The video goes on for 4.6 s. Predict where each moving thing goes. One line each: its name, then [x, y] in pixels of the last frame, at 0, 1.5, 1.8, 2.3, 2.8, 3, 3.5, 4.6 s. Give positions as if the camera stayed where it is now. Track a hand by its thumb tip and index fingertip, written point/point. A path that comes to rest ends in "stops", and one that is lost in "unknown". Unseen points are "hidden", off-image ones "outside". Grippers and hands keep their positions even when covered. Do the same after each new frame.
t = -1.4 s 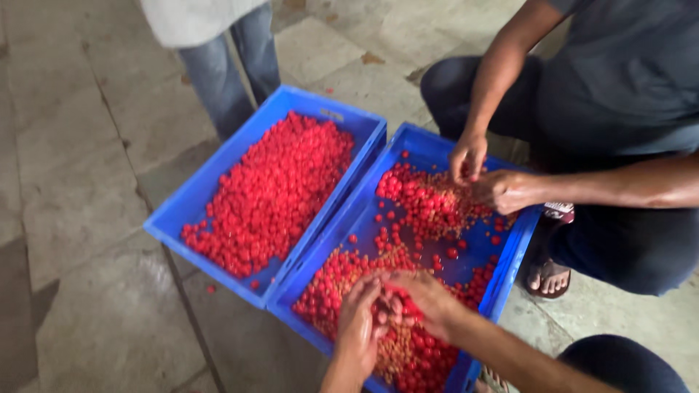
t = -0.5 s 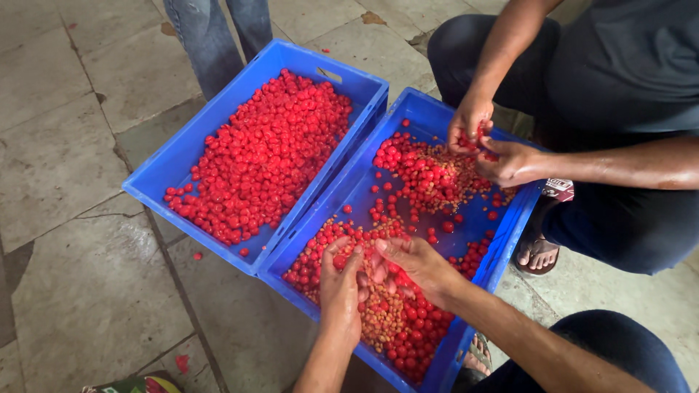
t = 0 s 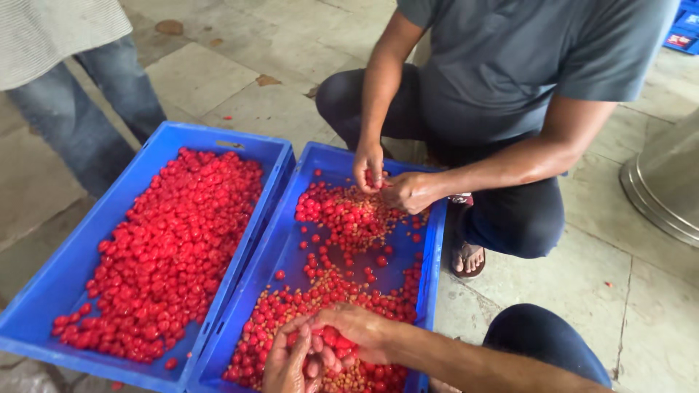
handful of red cherries: [336, 343] [327, 343] [324, 342] [331, 347] [344, 328] [345, 323] [352, 332] [348, 329]
left hand: [302, 329]/[307, 322] [300, 333]/[310, 327] [301, 331]/[311, 328] [290, 332]/[293, 310] [277, 328]/[281, 314] [289, 333]/[287, 313] [324, 331]/[319, 298] [297, 322]/[308, 311]
right hand: [311, 323]/[316, 346] [306, 316]/[310, 341] [308, 317]/[310, 342] [304, 322]/[315, 339] [323, 309]/[311, 316] [327, 309]/[311, 306] [325, 308]/[326, 324] [326, 312]/[326, 324]

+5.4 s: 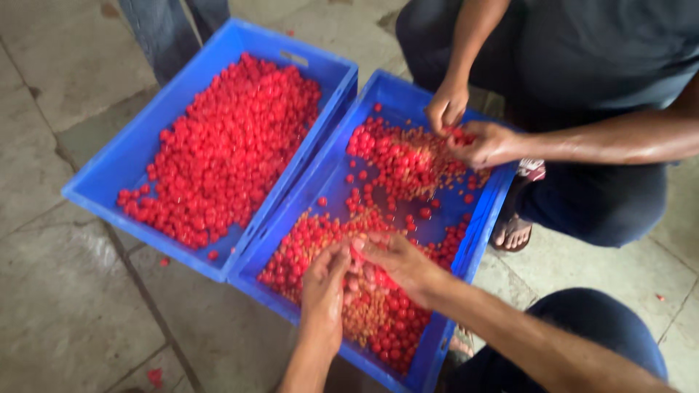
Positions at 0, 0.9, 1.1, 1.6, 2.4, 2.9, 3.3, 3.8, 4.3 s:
handful of red cherries: [381, 277] [370, 282] [369, 283] [368, 273] [365, 282] [368, 274] [379, 268] [387, 264] [327, 77]
left hand: [346, 252]/[352, 247] [339, 272]/[343, 244] [341, 275]/[340, 235] [345, 257]/[349, 248] [338, 268]/[331, 236] [331, 255]/[336, 248] [350, 245]/[358, 239] [354, 246]/[365, 239] [383, 245]/[385, 236]
right hand: [359, 243]/[355, 262] [346, 259]/[347, 267] [344, 255]/[344, 272] [349, 241]/[348, 256] [341, 251]/[343, 268] [346, 245]/[345, 258] [360, 245]/[357, 252] [368, 241]/[366, 254] [277, 56]/[283, 81]

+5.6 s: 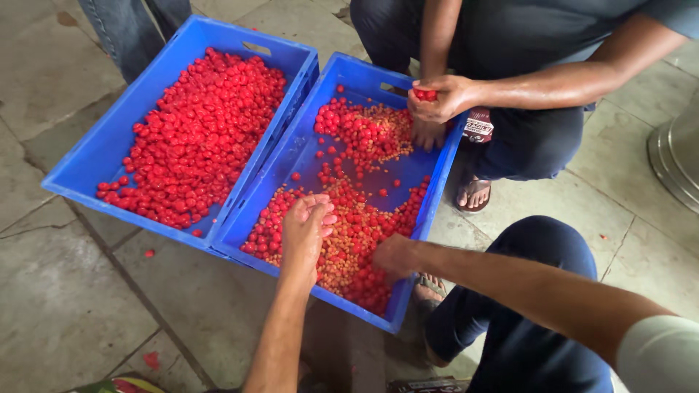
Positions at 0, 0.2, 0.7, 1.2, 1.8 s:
handful of red cherries: hidden hidden [353, 193] [359, 188] [325, 230]
left hand: [324, 204]/[326, 198] [323, 208]/[326, 204] [327, 159]/[359, 162] [342, 168]/[354, 162] [325, 189]/[329, 187]
right hand: [387, 287]/[381, 273] [382, 285]/[381, 273] [323, 160]/[322, 160] [333, 155]/[337, 152] [330, 176]/[345, 204]

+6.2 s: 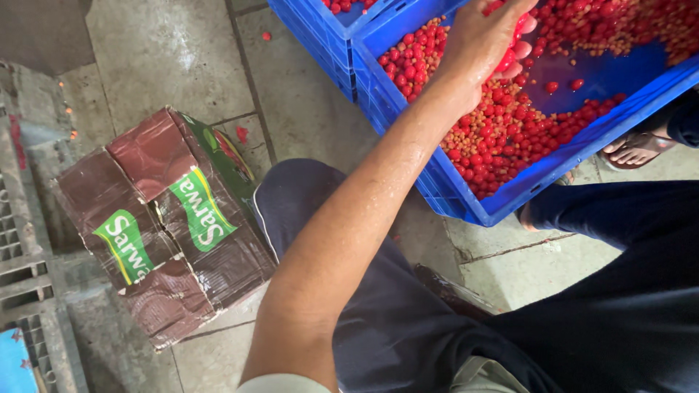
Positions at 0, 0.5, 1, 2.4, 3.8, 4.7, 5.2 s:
handful of red cherries: [507, 46] [511, 53] [511, 51] [472, 87] [476, 75] [478, 86] [467, 74]
left hand: outside/[528, 10] outside/[535, 12] [531, 1]/[532, 13] [496, 39]/[503, 35] [498, 25]/[510, 21] [505, 32]/[513, 34] [480, 25]/[496, 15]

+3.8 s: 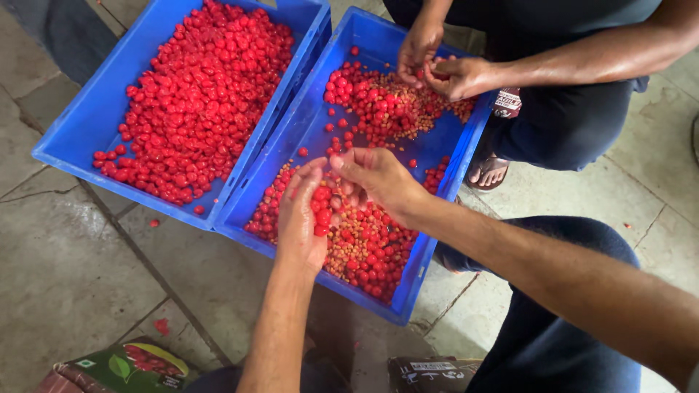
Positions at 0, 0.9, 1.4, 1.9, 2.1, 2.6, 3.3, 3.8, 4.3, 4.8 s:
right hand: [334, 166]/[337, 176] [335, 161]/[341, 189] [328, 158]/[327, 181] [324, 158]/[330, 181] [327, 158]/[337, 185] [333, 158]/[347, 193] [327, 178]/[331, 178] [337, 161]/[345, 186] [332, 160]/[334, 173] [326, 161]/[334, 181]

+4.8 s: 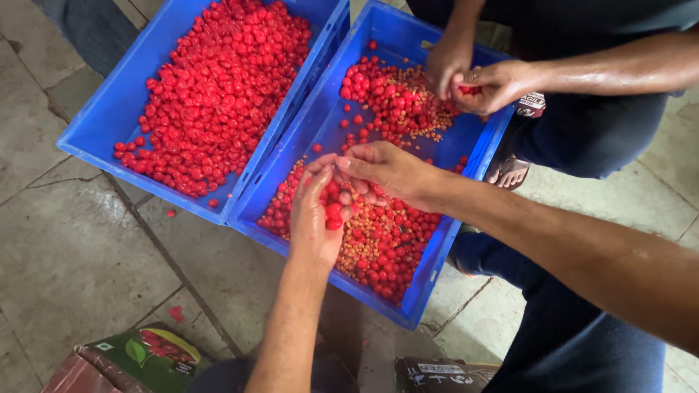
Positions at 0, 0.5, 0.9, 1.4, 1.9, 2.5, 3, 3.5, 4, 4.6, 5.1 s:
left hand: [324, 167]/[329, 158] [327, 168]/[341, 164] [321, 172]/[331, 165] [326, 165]/[341, 155] [330, 168]/[340, 166] [339, 176]/[341, 172] [323, 172]/[336, 157] [320, 170]/[332, 164] [330, 170]/[339, 164] [319, 170]/[327, 158] [333, 168]/[342, 163]
right hand: [341, 159]/[348, 180] [343, 159]/[344, 182] [353, 145]/[349, 158] [341, 160]/[351, 175] [342, 160]/[349, 182] [349, 159]/[343, 156] [340, 166]/[341, 175] [336, 160]/[349, 184] [340, 162]/[349, 179] [341, 153]/[347, 170] [346, 156]/[350, 176]

